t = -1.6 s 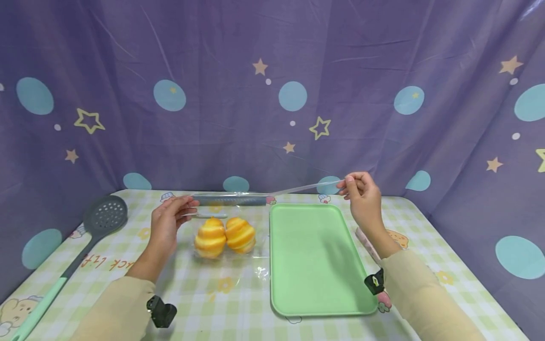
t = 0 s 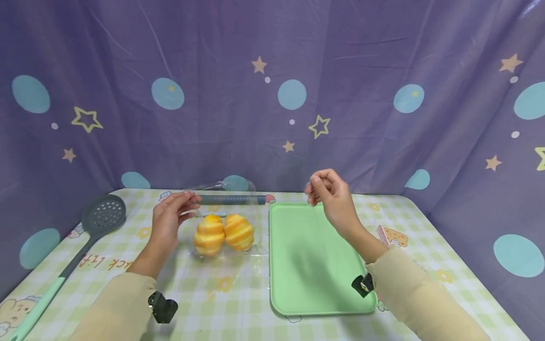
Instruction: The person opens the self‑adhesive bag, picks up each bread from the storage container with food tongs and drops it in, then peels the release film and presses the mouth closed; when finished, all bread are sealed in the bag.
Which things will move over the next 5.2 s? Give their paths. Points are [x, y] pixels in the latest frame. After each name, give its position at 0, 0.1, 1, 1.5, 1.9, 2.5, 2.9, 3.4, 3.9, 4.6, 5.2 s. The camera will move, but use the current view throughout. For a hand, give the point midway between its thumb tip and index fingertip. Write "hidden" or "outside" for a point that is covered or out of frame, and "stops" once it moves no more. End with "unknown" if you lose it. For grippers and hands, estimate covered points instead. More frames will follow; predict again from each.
thin translucent release film strip: [307, 197] [296, 201] [256, 302] [255, 301] [256, 314] stops
right hand: [305, 180] [292, 189] [237, 263] [224, 263] [222, 297] [223, 301] [218, 296] [229, 249] [247, 200] [251, 198] [259, 197]

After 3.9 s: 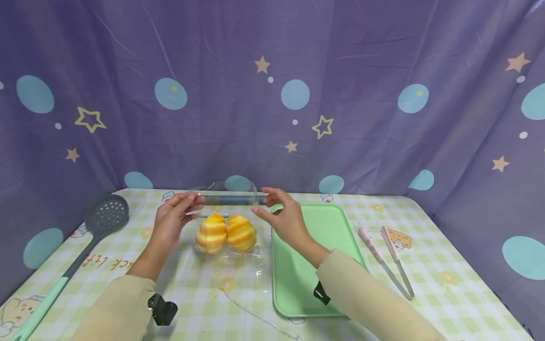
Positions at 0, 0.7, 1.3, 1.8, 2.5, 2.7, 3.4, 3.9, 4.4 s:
right hand: [250, 200] [253, 199] [262, 198] [263, 203] stops

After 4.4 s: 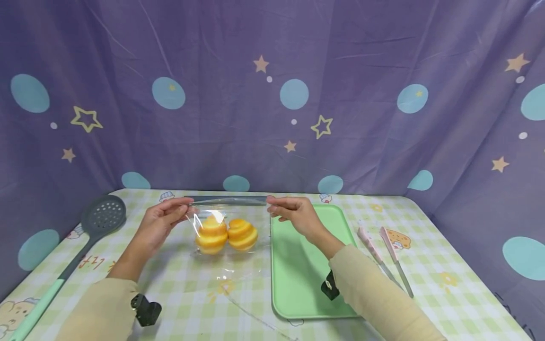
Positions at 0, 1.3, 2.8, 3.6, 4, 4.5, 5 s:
yellow striped bread roll: [211, 235] [212, 234] [214, 233] [211, 235] [211, 235] [217, 231] [223, 230]
left hand: [186, 204] [189, 208] [189, 205] [190, 203] [190, 203] [200, 199] [212, 196]
right hand: [263, 205] [263, 204] [263, 211] [261, 211] [248, 198] [218, 199] [216, 209]

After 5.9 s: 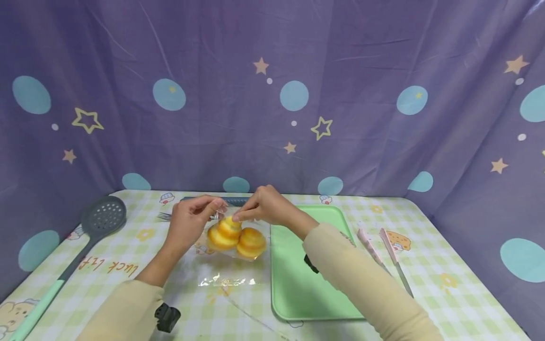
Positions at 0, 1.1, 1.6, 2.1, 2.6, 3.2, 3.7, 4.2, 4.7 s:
clear self-adhesive plastic bag: [233, 242] [226, 243] [227, 243] [227, 243] [227, 241] [230, 239] [230, 236] [224, 242] [220, 250]
yellow striped bread roll: [225, 233] [217, 232] [218, 233] [219, 234] [216, 232] [219, 233] [214, 229] [205, 232] [203, 239]
yellow striped bread roll: [250, 242] [244, 244] [246, 244] [246, 245] [244, 243] [248, 238] [245, 233] [237, 234] [235, 242]
left hand: [217, 202] [209, 201] [210, 201] [209, 201] [202, 199] [199, 200] [193, 196] [185, 195] [185, 200]
right hand: [229, 222] [253, 237] [259, 238] [262, 239] [265, 240] [268, 227] [262, 214] [253, 210] [251, 215]

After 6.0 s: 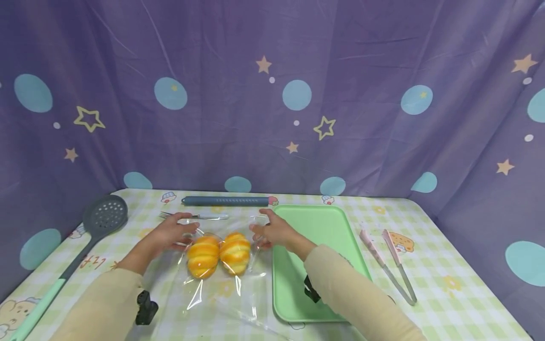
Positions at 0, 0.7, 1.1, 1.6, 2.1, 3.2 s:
left hand: [189, 220] [200, 226] [203, 252] [202, 253] [206, 250] [210, 231]
right hand: [248, 219] [239, 239] [238, 259] [238, 263] [233, 308] [256, 303]

